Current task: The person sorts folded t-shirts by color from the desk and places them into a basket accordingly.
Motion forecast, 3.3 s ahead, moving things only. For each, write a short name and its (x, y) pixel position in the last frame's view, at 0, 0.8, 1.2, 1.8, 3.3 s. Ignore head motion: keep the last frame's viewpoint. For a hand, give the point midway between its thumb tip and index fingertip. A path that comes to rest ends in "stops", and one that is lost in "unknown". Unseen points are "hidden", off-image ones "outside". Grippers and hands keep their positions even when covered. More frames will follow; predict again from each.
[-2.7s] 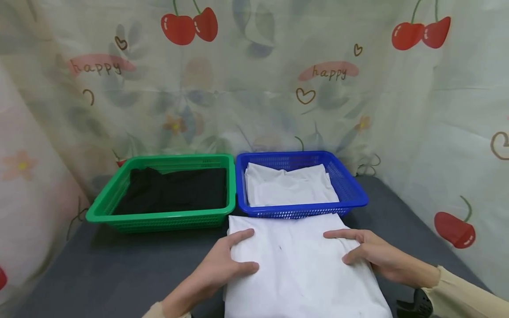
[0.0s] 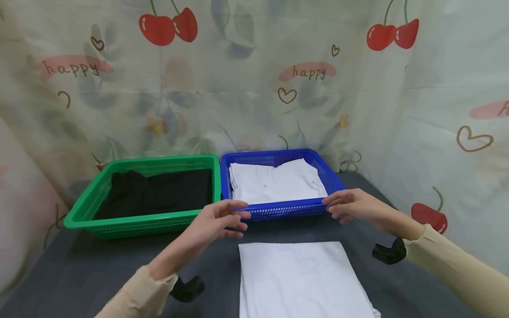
left hand: (245, 208) (247, 250) (262, 270) (262, 279) (256, 266)
right hand: (323, 204) (337, 242) (324, 254) (317, 253) (317, 250)

